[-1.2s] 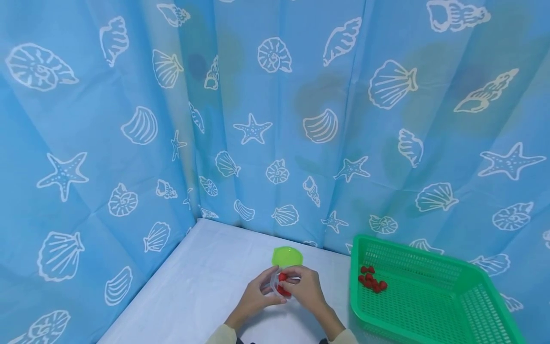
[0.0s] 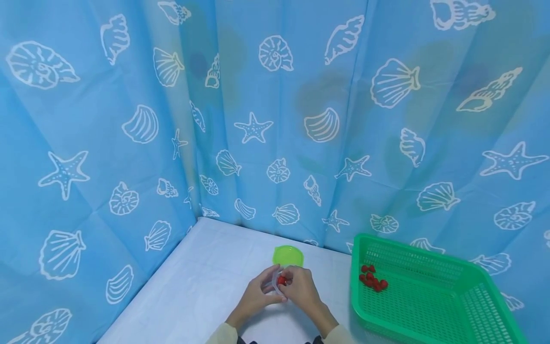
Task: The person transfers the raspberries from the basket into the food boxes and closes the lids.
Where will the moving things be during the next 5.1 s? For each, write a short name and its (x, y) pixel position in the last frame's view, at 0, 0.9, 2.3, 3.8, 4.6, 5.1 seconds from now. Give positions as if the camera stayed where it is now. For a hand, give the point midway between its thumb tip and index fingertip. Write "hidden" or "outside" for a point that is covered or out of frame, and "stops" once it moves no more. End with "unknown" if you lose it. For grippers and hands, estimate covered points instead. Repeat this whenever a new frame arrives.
red raspberry: (371, 269) (371, 269) (370, 269) (370, 250) (370, 243) (359, 236)
right hand: (282, 276) (354, 230) (374, 265) (370, 245) (368, 238) (358, 233)

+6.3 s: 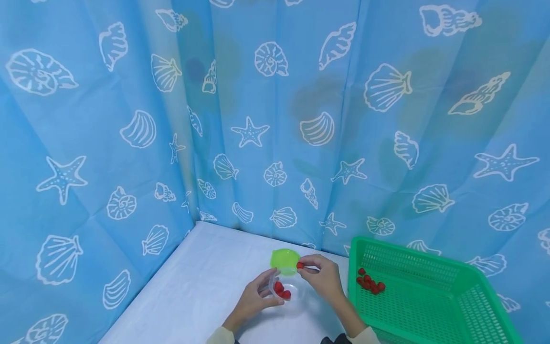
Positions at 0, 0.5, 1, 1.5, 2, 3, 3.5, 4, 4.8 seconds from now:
red raspberry: (300, 266) (290, 278) (285, 285) (285, 287) (286, 288) (296, 296) stops
right hand: (301, 261) (292, 272) (286, 281) (286, 284) (286, 285) (341, 235) (369, 244) (383, 263) (382, 277)

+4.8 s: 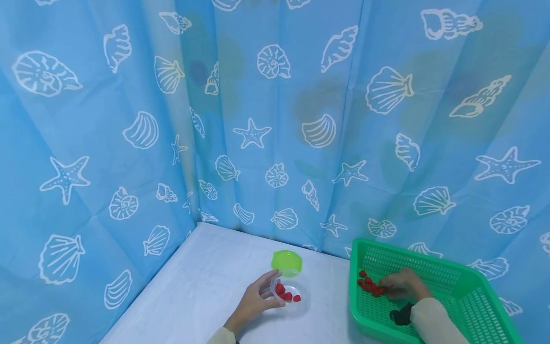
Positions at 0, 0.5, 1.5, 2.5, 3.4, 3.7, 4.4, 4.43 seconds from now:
red raspberry: (382, 290) (381, 288) (380, 263) (328, 244) (293, 277) (289, 285) (287, 289) (287, 289)
right hand: (383, 279) (382, 278) (378, 256) (326, 241) (292, 271) (289, 279) (285, 285) (285, 285)

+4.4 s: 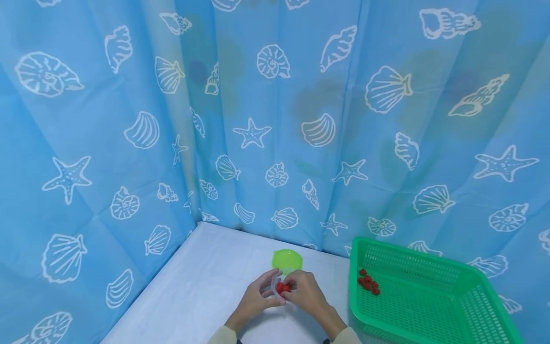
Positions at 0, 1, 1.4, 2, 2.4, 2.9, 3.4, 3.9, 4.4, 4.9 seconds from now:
right hand: (286, 284) (289, 275) (322, 240) (366, 248) (370, 264) (366, 271) (362, 267) (361, 266) (360, 265) (364, 259)

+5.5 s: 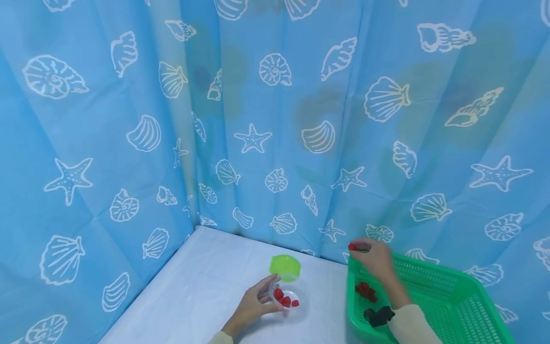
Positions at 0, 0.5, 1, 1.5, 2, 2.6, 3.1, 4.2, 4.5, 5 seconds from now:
red raspberry: (352, 247) (320, 254) (297, 272) (288, 286) (285, 291) (285, 294) stops
right hand: (351, 244) (321, 251) (299, 267) (290, 281) (286, 288) (285, 291) (289, 287) (367, 263) (373, 276) (367, 279)

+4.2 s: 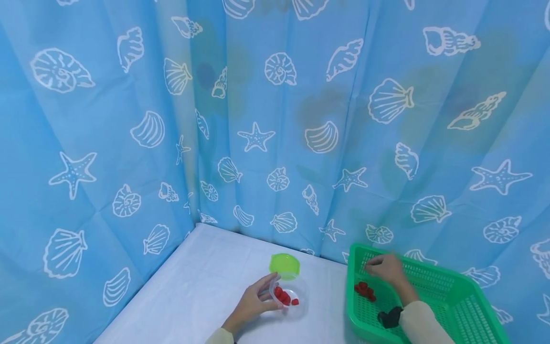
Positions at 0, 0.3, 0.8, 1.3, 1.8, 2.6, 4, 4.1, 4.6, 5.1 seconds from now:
red raspberry: (363, 286) (363, 286) (363, 286) (363, 286) (364, 284) (358, 279) (350, 250) (348, 249) (322, 253) (300, 272)
right hand: (366, 262) (372, 276) (366, 279) (363, 278) (363, 275) (358, 274) (351, 246) (347, 245) (322, 250) (300, 266)

